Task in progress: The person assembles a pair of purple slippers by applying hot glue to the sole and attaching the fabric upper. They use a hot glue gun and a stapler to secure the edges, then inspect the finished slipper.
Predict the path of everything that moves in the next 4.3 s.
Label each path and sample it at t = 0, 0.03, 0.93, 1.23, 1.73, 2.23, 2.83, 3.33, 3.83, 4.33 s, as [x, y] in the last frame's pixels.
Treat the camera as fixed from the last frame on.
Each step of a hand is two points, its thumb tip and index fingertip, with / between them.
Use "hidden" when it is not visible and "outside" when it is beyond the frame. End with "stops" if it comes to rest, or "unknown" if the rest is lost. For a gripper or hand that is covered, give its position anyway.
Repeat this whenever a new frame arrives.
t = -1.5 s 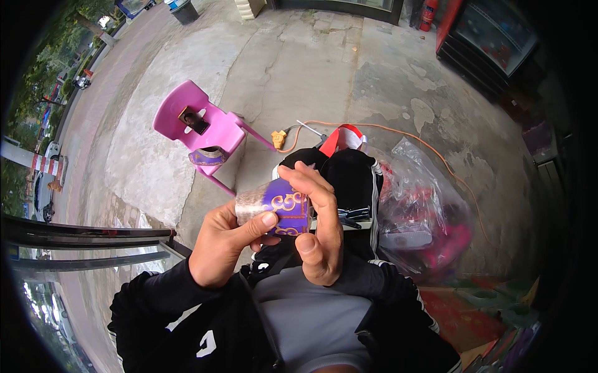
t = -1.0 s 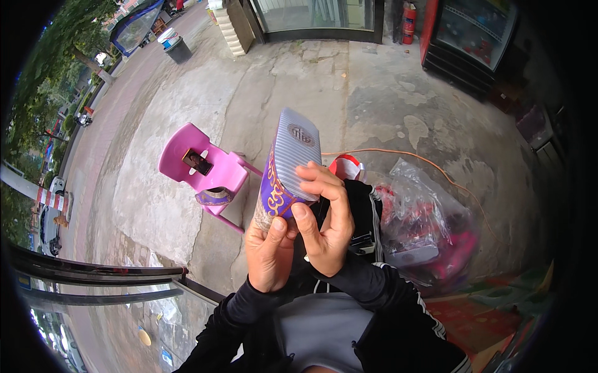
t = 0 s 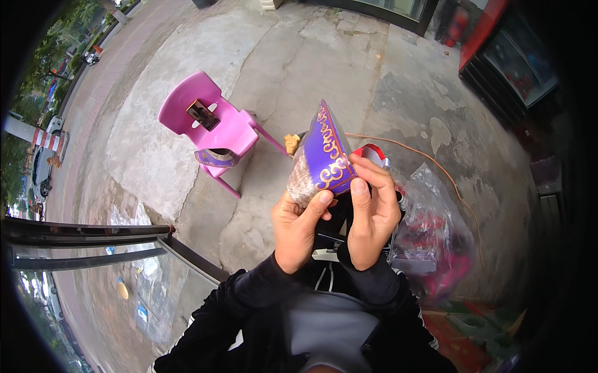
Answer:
purple slipper with gold pattern: [320, 159] [323, 158] [345, 89] [327, 84] [304, 100] [308, 109] [299, 116] [231, 139] [247, 129] [259, 114]
thin flat dark slipper upper piece: hidden hidden [346, 204] [346, 204] [346, 204] [346, 204] [346, 204] [346, 204] [343, 204] [360, 160]
left hand: [324, 193]/[322, 180] [320, 191]/[319, 179] [318, 123]/[324, 125] [334, 127]/[342, 125] [320, 139]/[335, 141] [316, 139]/[329, 140] [285, 134]/[292, 130] [231, 142]/[228, 142] [247, 133]/[239, 113] [322, 140]/[327, 137]
right hand: [354, 180]/[357, 166] [354, 179]/[355, 164] [357, 112]/[352, 98] [344, 115]/[347, 98] [348, 117]/[337, 108] [333, 125]/[334, 109] [405, 117]/[386, 112] [398, 149]/[390, 152] [358, 184]/[350, 181] [393, 140]/[387, 140]

